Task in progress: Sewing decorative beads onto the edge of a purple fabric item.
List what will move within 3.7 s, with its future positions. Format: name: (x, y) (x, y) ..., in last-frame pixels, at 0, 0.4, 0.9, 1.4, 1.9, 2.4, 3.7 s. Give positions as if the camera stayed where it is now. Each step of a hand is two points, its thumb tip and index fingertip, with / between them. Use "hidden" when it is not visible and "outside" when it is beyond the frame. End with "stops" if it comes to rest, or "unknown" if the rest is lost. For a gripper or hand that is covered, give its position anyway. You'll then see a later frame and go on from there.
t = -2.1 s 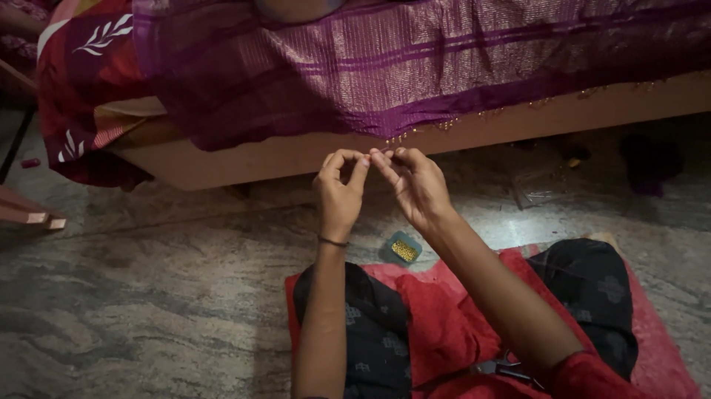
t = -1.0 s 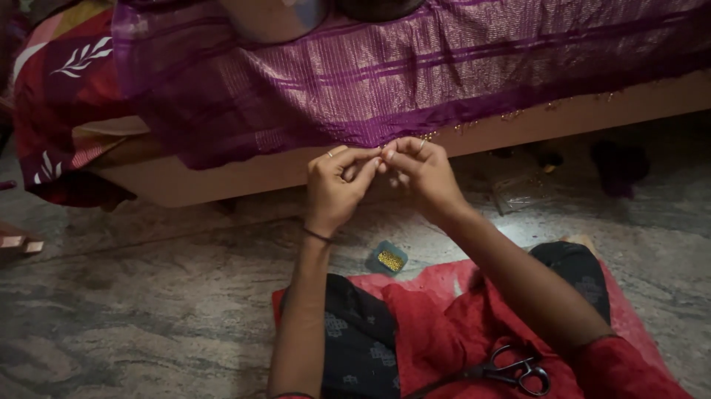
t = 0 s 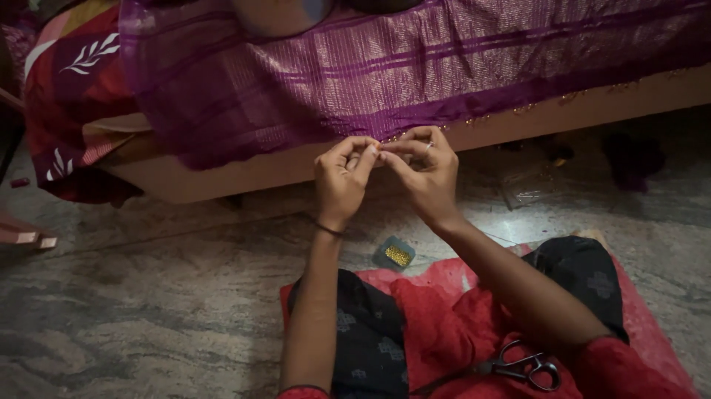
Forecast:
metal scissors with black handles: (500, 367) (500, 367) (500, 367) (500, 367) (492, 362) (489, 343) (478, 190)
needle with purple thread: (379, 149) (374, 162) (368, 169) (369, 169) (368, 142) (377, 157) (366, 148)
left hand: (373, 145)/(376, 142) (357, 169)/(357, 166) (362, 174)/(365, 175) (365, 172)/(363, 171) (367, 145)/(368, 143) (372, 155)/(371, 155) (362, 152)/(363, 153)
right hand: (387, 154)/(388, 144) (389, 159)/(387, 157) (389, 151)/(388, 152) (391, 155)/(392, 152) (525, 371)/(511, 359) (540, 350)/(526, 336) (487, 229)/(507, 221)

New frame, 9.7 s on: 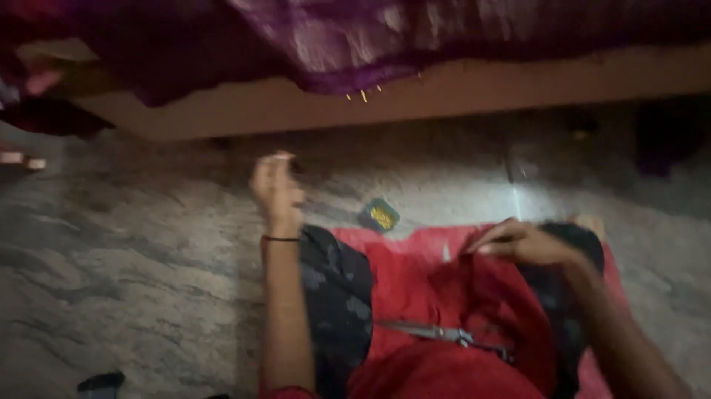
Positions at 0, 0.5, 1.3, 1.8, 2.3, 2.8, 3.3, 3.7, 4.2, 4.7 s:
needle with purple thread: (467, 253) (591, 234) (391, 244) (378, 244) (417, 243) (475, 246) (470, 244) (449, 209) (428, 201) (422, 200)
left hand: (282, 157)/(282, 159) (196, 236)/(182, 231) (377, 198)/(373, 187) (369, 221)/(371, 220) (362, 221)/(361, 224) (381, 189)/(371, 182) (403, 192)/(399, 189) (418, 186)/(424, 186) (405, 189)/(413, 186) (402, 191)/(411, 192)
right hand: (486, 253)/(474, 250) (599, 240)/(593, 238) (390, 243)/(393, 246) (380, 246)/(383, 247) (424, 242)/(422, 241) (483, 240)/(482, 247) (475, 241)/(476, 246) (455, 207)/(455, 193) (432, 200)/(432, 196) (427, 202)/(426, 198)

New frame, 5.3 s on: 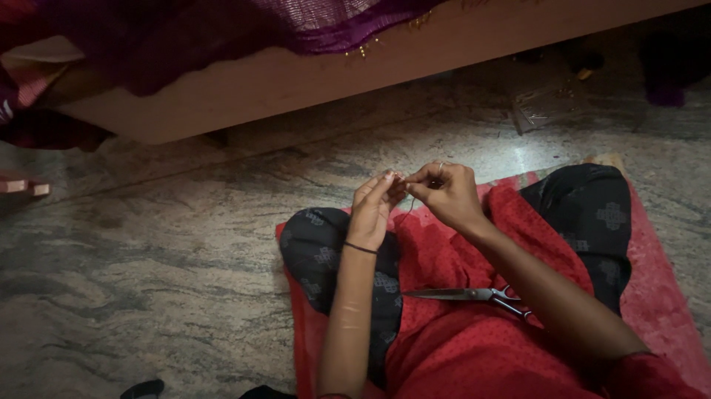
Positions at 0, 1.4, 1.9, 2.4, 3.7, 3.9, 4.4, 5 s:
purple sari with gold pattern: (300, 22) (300, 22) (300, 22) (300, 22) outside stops
needle with purple thread: (405, 183) (422, 166) (425, 161) (395, 160) (325, 117) (326, 118) (320, 116) (320, 115)
left hand: (387, 176)/(396, 175) (406, 194)/(394, 181) unknown
right hand: (411, 185)/(408, 180) (432, 159)/(429, 155) (444, 140)/(446, 139) (394, 139)/(394, 134) (334, 122)/(331, 116) (332, 122)/(327, 115) stops

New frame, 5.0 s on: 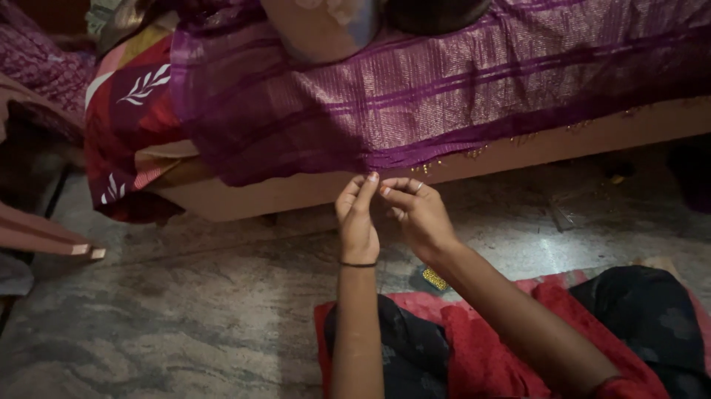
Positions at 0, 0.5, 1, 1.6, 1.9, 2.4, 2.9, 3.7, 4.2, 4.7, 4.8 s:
purple sari with gold pattern: (389, 94) (383, 97) (382, 101) (382, 99) (380, 94) (383, 97) (374, 103) (376, 101) (377, 101) (387, 101) (390, 106)
needle with purple thread: (380, 186) (381, 186) (381, 192) (379, 188) (374, 188) (377, 186) (379, 192) (378, 183) (377, 180) (380, 161) (424, 120)
left hand: (372, 179)/(374, 180) (373, 181)/(374, 184) (371, 183)/(374, 187) (371, 182)/(373, 189) (347, 173)/(366, 175) (368, 176)/(372, 180) stops
right hand: (387, 190)/(385, 185) (387, 192)/(388, 185) (387, 196)/(387, 189) (384, 192)/(384, 187) (384, 192)/(383, 185) (383, 191)/(383, 184) (385, 192)/(387, 186) (384, 187)/(382, 181) (386, 182)/(390, 177) (395, 152)/(395, 149) (437, 120)/(438, 123)

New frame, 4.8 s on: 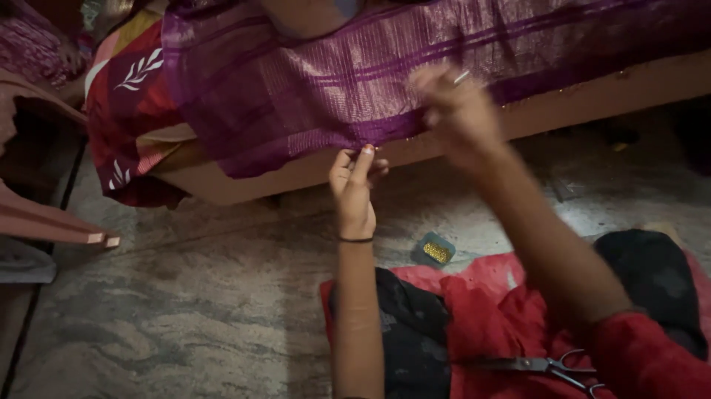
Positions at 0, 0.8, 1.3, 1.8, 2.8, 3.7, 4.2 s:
needle with purple thread: (411, 83) (475, 239) (627, 208) (668, 229) (693, 237) (395, 221) (395, 225)
left hand: (364, 147)/(371, 149) (377, 164)/(380, 156) (377, 147)/(381, 140) (376, 147)/(380, 140) (369, 166)/(368, 164) (391, 235)/(384, 235) (392, 236)/(387, 235)
right hand: (424, 82)/(425, 85) (480, 254)/(481, 252) (630, 214)/(637, 209) (669, 231)/(685, 236) (689, 236)/(703, 232) (403, 217)/(400, 211) (406, 218)/(401, 213)

